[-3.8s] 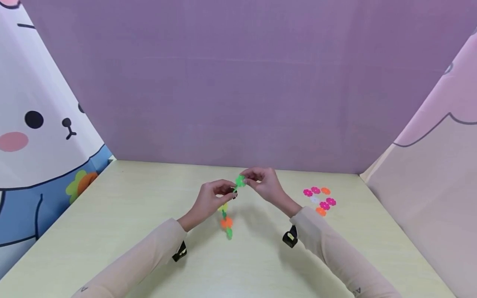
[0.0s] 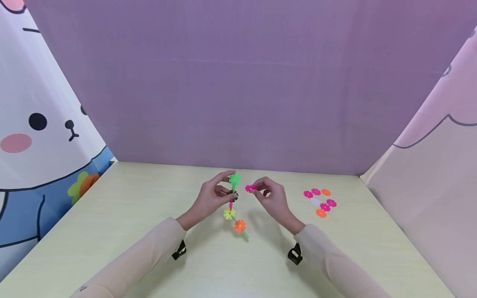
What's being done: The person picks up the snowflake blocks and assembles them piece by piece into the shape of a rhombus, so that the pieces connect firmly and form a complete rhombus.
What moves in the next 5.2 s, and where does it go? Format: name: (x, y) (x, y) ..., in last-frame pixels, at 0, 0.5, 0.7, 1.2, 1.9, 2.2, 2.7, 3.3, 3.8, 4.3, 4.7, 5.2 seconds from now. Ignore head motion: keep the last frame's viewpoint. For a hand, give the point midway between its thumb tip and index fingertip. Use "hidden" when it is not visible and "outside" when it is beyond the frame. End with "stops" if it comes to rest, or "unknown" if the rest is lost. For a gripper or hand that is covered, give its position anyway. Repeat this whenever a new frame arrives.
green snowflake block: (235, 180) (236, 180) (236, 180) (236, 178) (236, 180) (236, 181) (236, 181) (236, 179) (228, 180) (222, 180) (220, 183) (219, 185)
pink snowflake block: (250, 189) (242, 186) (242, 186) (242, 185) (242, 185) (243, 186) (243, 186) (244, 185) (236, 185) (232, 185) stops
left hand: (235, 185) (236, 185) (236, 185) (235, 184) (236, 185) (236, 186) (236, 186) (236, 185) (228, 186) (226, 185) (225, 187) (224, 189)
right hand: (251, 189) (243, 188) (243, 187) (242, 187) (242, 187) (243, 187) (242, 188) (242, 187) (269, 194) (307, 206) (321, 211) (319, 214)

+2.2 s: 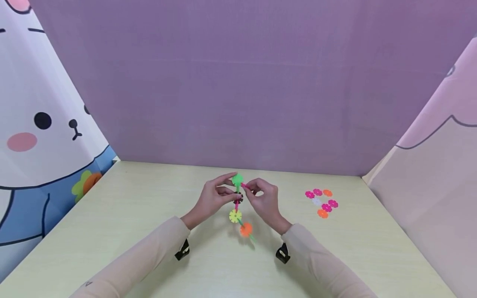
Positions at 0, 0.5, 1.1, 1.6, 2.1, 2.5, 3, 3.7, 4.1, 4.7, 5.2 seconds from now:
green snowflake block: (238, 180) (237, 181) (238, 179) (230, 180) (224, 180) (222, 182) (220, 184) (220, 186) (221, 187) stops
pink snowflake block: (244, 186) (244, 185) (245, 185) (238, 185) (233, 184) (231, 184) (230, 185) (230, 187) (231, 188) stops
orange snowflake block: (323, 214) (323, 214) (323, 214) (323, 214) (323, 214) (323, 214) (321, 213) (322, 213) (302, 204) (269, 196) (249, 191)
left hand: (237, 186) (237, 186) (237, 184) (229, 185) (228, 184) (227, 187) (226, 189) (226, 188) (227, 190) stops
right hand: (244, 187) (244, 188) (243, 187) (270, 194) (309, 206) (323, 212) (321, 214) (321, 211) (301, 202) (269, 194) (248, 188)

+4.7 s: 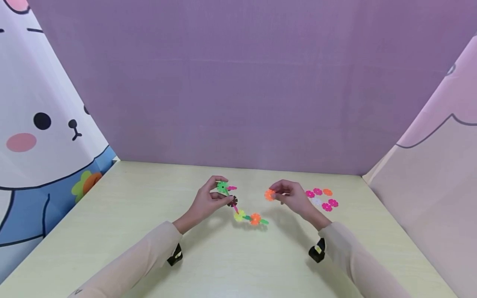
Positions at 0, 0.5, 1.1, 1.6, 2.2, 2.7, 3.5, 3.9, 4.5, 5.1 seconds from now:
orange snowflake block: (270, 195) (249, 191) (244, 189) (245, 190) (244, 190) (242, 190) (241, 192) stops
right hand: (270, 193) (249, 188) (244, 187) (244, 187) (243, 187) (241, 188) (240, 189) (255, 189) (292, 191) (306, 194)

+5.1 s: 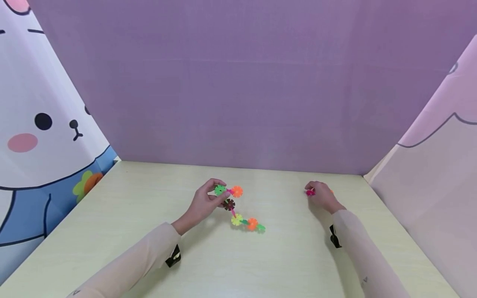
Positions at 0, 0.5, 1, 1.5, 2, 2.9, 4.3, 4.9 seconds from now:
pink snowflake block: (310, 192) (311, 192) (312, 193) (312, 193) (298, 193) (258, 195) (247, 195) (245, 195)
right hand: (307, 193) (309, 196) (309, 194) (311, 192) (296, 192) (259, 193) (247, 193) (245, 192)

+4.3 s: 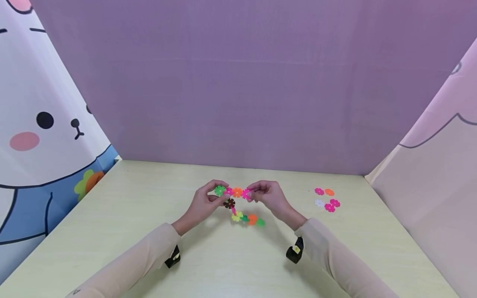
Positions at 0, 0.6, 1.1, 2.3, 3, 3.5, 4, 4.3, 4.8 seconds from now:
white snowflake block: (320, 204) (320, 204) (320, 204) (320, 204) (320, 204) (319, 202) (317, 202) (305, 196) (282, 199)
right hand: (248, 192) (245, 192) (243, 193) (292, 194) (318, 203) (319, 204) (317, 199) (306, 196) (282, 199)

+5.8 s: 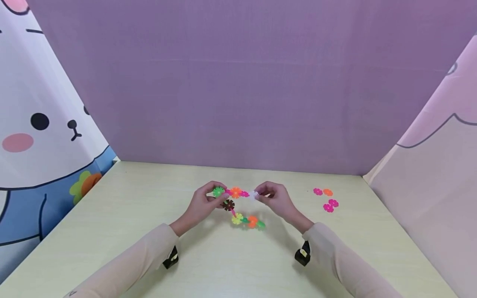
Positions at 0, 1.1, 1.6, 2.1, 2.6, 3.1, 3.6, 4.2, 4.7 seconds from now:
green snowflake block: (218, 192) (217, 197) (217, 198) (216, 198) stops
pink snowflake block: (228, 192) (224, 197) (223, 198) (222, 198) (222, 198) stops
orange snowflake block: (236, 192) (232, 194) (231, 196) (231, 196) (230, 196) (230, 194) (227, 196) stops
pink snowflake block: (244, 194) (241, 196) (240, 197) (240, 197) (239, 197) (239, 197) stops
white snowflake block: (253, 195) (250, 196) (249, 197) (248, 196) (247, 196) stops
left hand: (225, 193) (234, 197) (234, 198) (234, 199) (234, 199) (233, 198) (230, 199) stops
right hand: (254, 195) (251, 196) (249, 197) (248, 196) (246, 196) (246, 195) (255, 196) (300, 200) (325, 206)

